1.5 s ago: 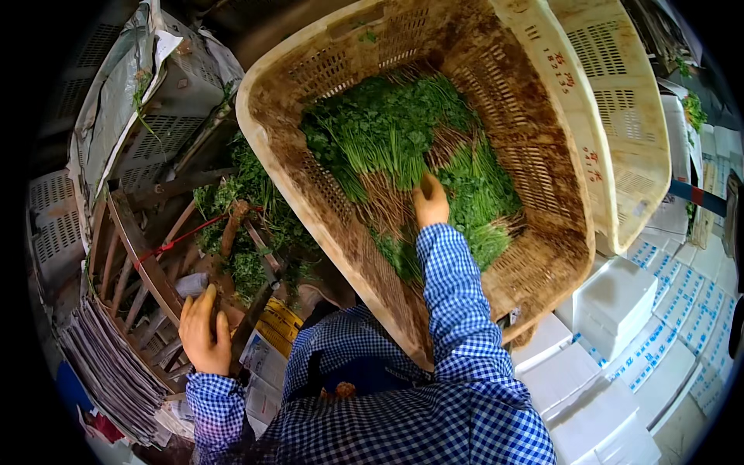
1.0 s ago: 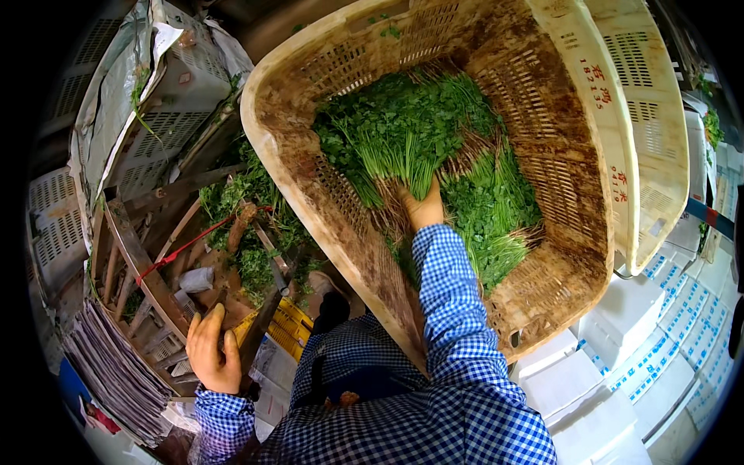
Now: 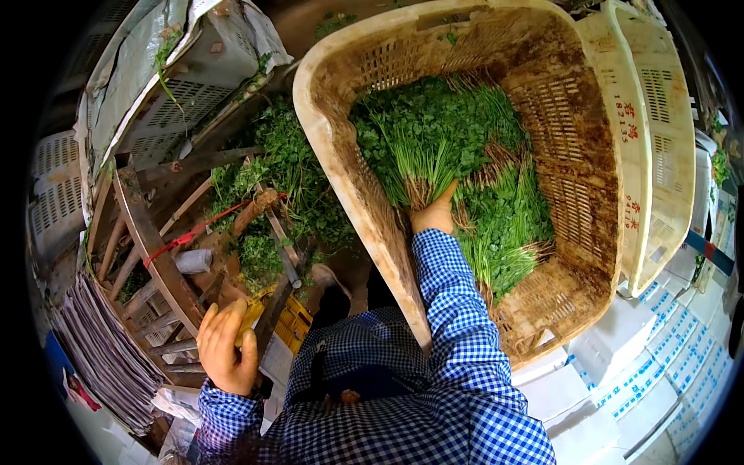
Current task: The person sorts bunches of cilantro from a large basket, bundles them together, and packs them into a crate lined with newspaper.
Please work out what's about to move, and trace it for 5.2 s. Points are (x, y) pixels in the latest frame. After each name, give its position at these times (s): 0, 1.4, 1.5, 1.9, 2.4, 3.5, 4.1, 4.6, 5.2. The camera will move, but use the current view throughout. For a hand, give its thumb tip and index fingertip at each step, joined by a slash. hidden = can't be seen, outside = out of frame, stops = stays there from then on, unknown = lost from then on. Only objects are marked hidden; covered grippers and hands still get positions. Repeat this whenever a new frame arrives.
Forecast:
bunch of cilantro with roots: (424, 157) (436, 127) (444, 128) (460, 131) (476, 130) (154, 310) stops
left hand: (245, 333)/(238, 305) (467, 159)/(430, 151) (464, 158)/(449, 153) (455, 138)/(457, 139) (454, 134)/(452, 130) (192, 348)/(194, 309) (172, 340)/(143, 315) (194, 332)/(154, 308) (185, 320)/(179, 309)
right hand: (410, 212)/(462, 183) (442, 167)/(452, 145) (446, 175)/(471, 145) (505, 189)/(506, 179) (387, 191)/(409, 162) (205, 368)/(183, 345) (169, 327)/(160, 306) (184, 360)/(190, 355) (52, 294)/(66, 295)

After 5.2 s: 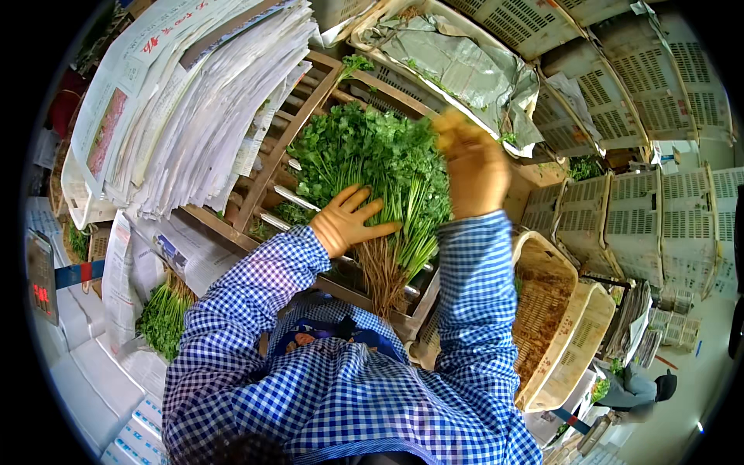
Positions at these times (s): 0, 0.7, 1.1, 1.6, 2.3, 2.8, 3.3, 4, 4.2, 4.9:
bunch of cilantro with roots: (384, 192) (384, 192) (357, 187) (368, 190) (368, 196) (354, 175) (149, 324) (183, 334) (185, 319) hidden
left hand: (358, 224)/(397, 224) (323, 223)/(296, 191) (352, 200)/(307, 181) (346, 202)/(297, 187) (318, 195)/(285, 189) (353, 191)/(306, 185) (199, 354)/(182, 352) (204, 335)/(181, 307) (201, 329)/(178, 301) (397, 317)/(412, 292)
right hand: (490, 133)/(464, 135) (450, 238)/(453, 230) (373, 190)/(402, 175) (424, 198)/(436, 185) (446, 206)/(452, 197) (374, 188)/(405, 159) (187, 349)/(157, 301) (177, 297)/(156, 281) (214, 308)/(196, 282) (475, 354)/(479, 347)

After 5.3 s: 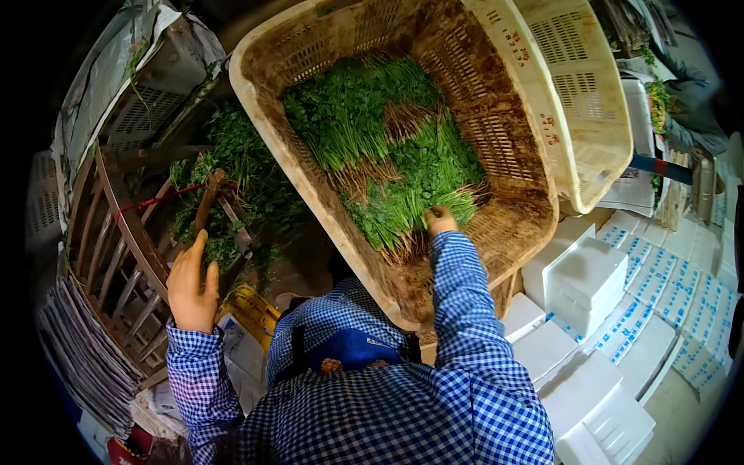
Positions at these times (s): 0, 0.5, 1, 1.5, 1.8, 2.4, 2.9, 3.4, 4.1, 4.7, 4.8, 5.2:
bunch of cilantro with roots: (339, 134) (339, 134) (339, 134) (334, 119) (333, 117) (330, 110) (326, 108) (343, 109) (379, 114) (410, 98) (444, 99) (270, 126)
left hand: (210, 267)/(201, 235) (196, 275)/(191, 248) (194, 288)/(185, 263) (193, 290)/(187, 264) (194, 289)/(186, 263) (199, 276)/(194, 251) (304, 110)/(280, 127) (306, 118)/(286, 130) (360, 106)/(335, 100) (401, 110)/(357, 113) (442, 127)/(392, 114) (427, 187)/(381, 86)
right hand: (423, 214)/(434, 211) (401, 214)/(422, 196) (351, 132)/(378, 118) (345, 161)/(373, 144) (337, 159)/(367, 144) (322, 160)/(357, 144) (320, 158)/(351, 144) (325, 157)/(351, 144) (381, 143)/(366, 144) (399, 163)/(402, 153) (422, 172)/(427, 161) (425, 193)/(450, 150)

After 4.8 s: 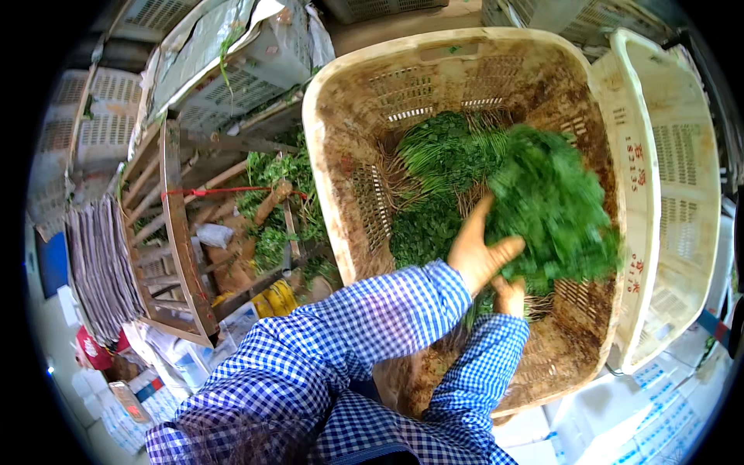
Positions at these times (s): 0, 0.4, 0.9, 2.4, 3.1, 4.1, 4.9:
bunch of cilantro with roots: (537, 221) (543, 274) (166, 235) (145, 296) (192, 273) (187, 274) (218, 377)
left hand: (526, 244)/(481, 199) (412, 411)/(454, 202) (139, 273)/(140, 250) (101, 294)/(124, 257) (166, 283)/(161, 265) (161, 292)/(153, 267) (212, 383)/(195, 368)
right hand: (491, 270)/(503, 255) (461, 337)/(517, 288) (172, 265)/(200, 225) (97, 278)/(121, 238) (180, 281)/(191, 238) (164, 275)/(172, 237) (213, 403)/(216, 385)

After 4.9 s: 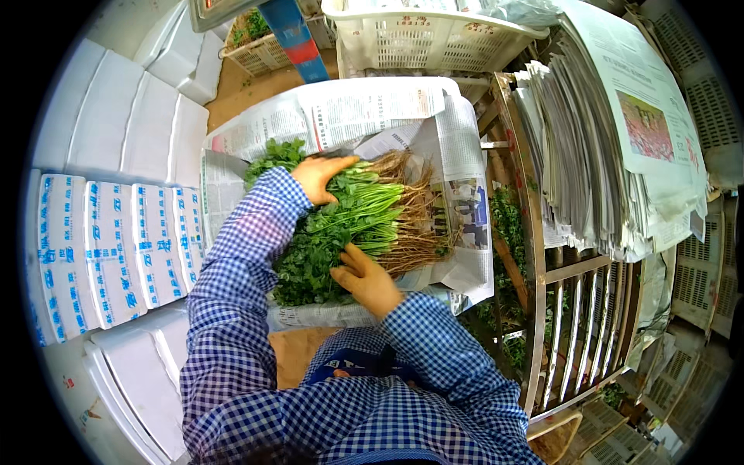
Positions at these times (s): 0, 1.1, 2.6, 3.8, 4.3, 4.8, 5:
bunch of cilantro with roots: (349, 221) (334, 224) (311, 209) (311, 232) stops
printed newspaper sheet: (645, 105) (645, 105) (645, 105) (646, 102) (654, 191) (536, 330) (518, 349)
left hand: (331, 202)/(353, 160) (346, 234)/(340, 185) (367, 262)/(366, 218) (360, 251)/(359, 202) (359, 245)/(357, 191) (529, 270)/(529, 186) (491, 265)/(493, 236)
right hand: (335, 266)/(352, 243) (398, 183)/(397, 175) (318, 188)/(314, 186) (639, 142)/(642, 142) (640, 306)/(644, 304) (607, 412)/(589, 392) (599, 411)/(569, 365)

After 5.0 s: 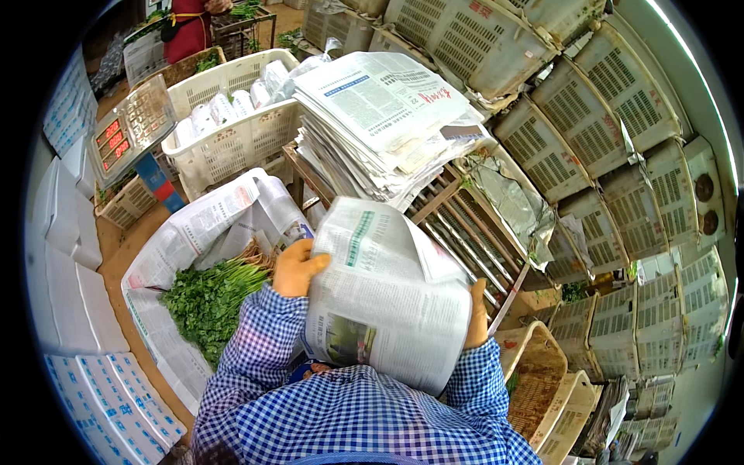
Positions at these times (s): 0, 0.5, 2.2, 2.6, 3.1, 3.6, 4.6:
printed newspaper sheet: (389, 296) (371, 301) (216, 281) (234, 295) (244, 278) (244, 278) hidden
bunch of cilantro with roots: hidden hidden hidden hidden hidden (516, 389) (451, 406)
left hand: (324, 256)/(320, 242) (308, 276)/(289, 241) (163, 344)/(139, 322) (223, 314)/(200, 293) (199, 298)/(187, 282) (439, 284)/(448, 272) (507, 355)/(513, 352)
right hand: (478, 281)/(436, 279) (388, 290)/(387, 274) (327, 249)/(325, 224) (271, 297)/(257, 264) (290, 287)/(287, 263) (487, 372)/(495, 363) (427, 417)/(425, 429)

